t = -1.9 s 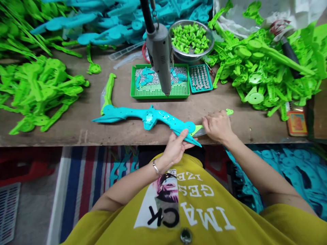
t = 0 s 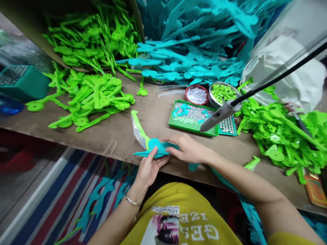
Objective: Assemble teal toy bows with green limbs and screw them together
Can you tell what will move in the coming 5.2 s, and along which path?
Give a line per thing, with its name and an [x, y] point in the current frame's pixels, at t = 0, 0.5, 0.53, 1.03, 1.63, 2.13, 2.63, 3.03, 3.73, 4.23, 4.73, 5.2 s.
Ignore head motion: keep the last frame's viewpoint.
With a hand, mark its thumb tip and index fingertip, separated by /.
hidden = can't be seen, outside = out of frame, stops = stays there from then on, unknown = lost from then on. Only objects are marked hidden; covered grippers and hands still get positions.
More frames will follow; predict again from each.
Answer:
teal toy bow with green limbs: [193, 163] [193, 157] [193, 157] [190, 155] [186, 152] [188, 151] stops
grey electric screwdriver: [219, 116] [219, 116] [219, 116] [219, 116] [219, 116] [219, 116] [219, 116] [219, 116] [219, 116] [231, 110] [233, 111] [226, 108]
small white plastic piece: hidden hidden hidden hidden [231, 112] [210, 154] [209, 155] [206, 155] [209, 156] stops
left hand: [158, 147]/[162, 147] [164, 157]/[172, 165] [169, 160]/[175, 163] [173, 154]/[182, 146] [200, 158]/[198, 141] [200, 156]/[199, 139] [200, 156]/[198, 137] [200, 156]/[199, 134] [191, 168]/[190, 140] [192, 167]/[190, 138] [191, 164]/[193, 152] [190, 164]/[193, 151]
right hand: [166, 150]/[162, 146] [205, 103]/[201, 103] [202, 101]/[198, 102] [194, 99]/[193, 100] [231, 113]/[230, 113] [216, 153]/[215, 153] [213, 155]/[213, 157] [210, 154]/[208, 157] [214, 135]/[232, 115] [208, 119]/[215, 103] [211, 112]/[211, 109] [206, 109]/[208, 107]

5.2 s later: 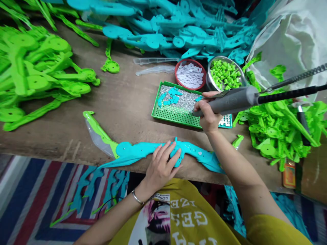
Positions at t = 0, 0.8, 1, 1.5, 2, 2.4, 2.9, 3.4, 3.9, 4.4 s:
teal toy bow with green limbs: [177, 151] [177, 151] [178, 152] [177, 151] [178, 150] [183, 151] [179, 151] [184, 150] [189, 153] [181, 156]
grey electric screwdriver: [231, 102] [259, 147] [249, 149] [227, 143] [242, 114] [231, 114] stops
left hand: [178, 163]/[181, 151] [179, 166]/[182, 152] [179, 166]/[181, 151] [179, 165]/[182, 152] [179, 163]/[182, 152] [182, 165]/[187, 155] [179, 164]/[181, 137] [170, 163]/[177, 141] [128, 157]/[130, 147] [129, 159]/[131, 145]
right hand: [201, 101]/[204, 96] [216, 141]/[219, 132] [207, 145]/[209, 137] [192, 153]/[193, 145] [204, 122]/[206, 108] [233, 138]/[226, 132] [237, 146]/[233, 143] [216, 166]/[213, 160] [230, 166]/[235, 166] [224, 174]/[224, 174]

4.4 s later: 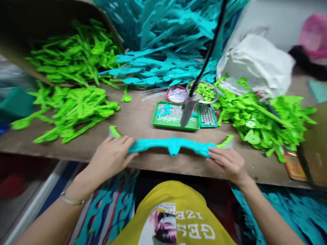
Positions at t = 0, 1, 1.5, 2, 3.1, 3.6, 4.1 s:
teal toy bow with green limbs: [174, 145] [173, 170] [174, 180] [174, 187] [176, 188] [180, 185] [202, 201]
cloth-wrapped hammer: [267, 103] [277, 102] [287, 82] [306, 130] [262, 168] [272, 178] [220, 157]
left hand: [138, 149]/[139, 140] [150, 172]/[152, 164] [153, 187]/[152, 180] [157, 195]/[159, 178] [157, 198]/[159, 180] [162, 193]/[163, 182] [183, 196]/[189, 189]
right hand: [212, 158]/[209, 156] [273, 105]/[282, 110] [294, 87]/[290, 92] [292, 145]/[286, 145] [258, 180]/[261, 186] [263, 189]/[262, 194] [219, 173]/[223, 176]

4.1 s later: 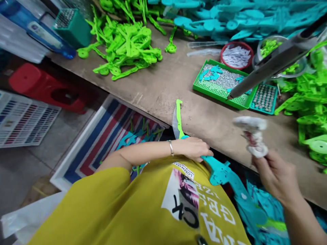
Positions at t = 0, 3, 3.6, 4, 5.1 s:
cloth-wrapped hammer: [256, 144] hidden outside stops
right hand: [254, 157]/[255, 162] outside outside outside outside

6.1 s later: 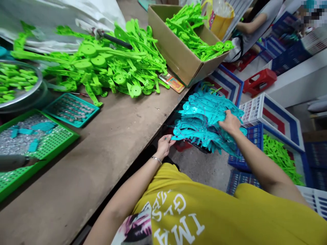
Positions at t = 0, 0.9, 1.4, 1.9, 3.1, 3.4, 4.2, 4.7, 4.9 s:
teal bow half with wires: [204, 137] [173, 142] [141, 136] [144, 127] [133, 145] [117, 155] [81, 176] [51, 193] [66, 187]
bunch of teal bow halves: [217, 116] [187, 23] [138, 33] [124, 37] [116, 36] [126, 42] stops
left hand: [169, 133]/[171, 133] [100, 162]/[103, 158] [65, 179]/[67, 179] [79, 159]/[81, 161] [57, 190]/[67, 187] [23, 227]/[39, 220] unknown
right hand: [221, 120]/[226, 111] [192, 51]/[197, 39] [139, 44]/[143, 38] [128, 56]/[122, 52] [87, 25]/[85, 14] [91, 148]/[94, 146] [87, 113]/[82, 116] [96, 114]/[96, 114] [96, 116]/[96, 115]

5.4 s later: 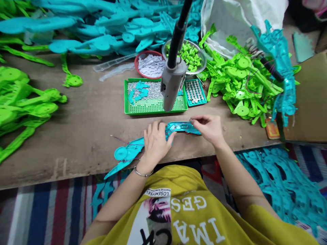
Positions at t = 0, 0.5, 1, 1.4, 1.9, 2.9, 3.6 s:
teal bow half with wires: [161, 133] [167, 131] [161, 135] [161, 137] [163, 136] [163, 136] [165, 138]
left hand: [174, 133]/[167, 126] [193, 123]/[193, 123] [179, 120]/[178, 118] [174, 122]/[177, 116] [175, 143]/[170, 123] [157, 146]/[154, 128] [156, 146]/[158, 132]
right hand: [193, 120]/[191, 118] [204, 130]/[204, 128] [201, 133]/[199, 132] [183, 129]/[180, 129] [195, 126]/[193, 124] [206, 118]/[202, 118] [194, 121]/[187, 118]

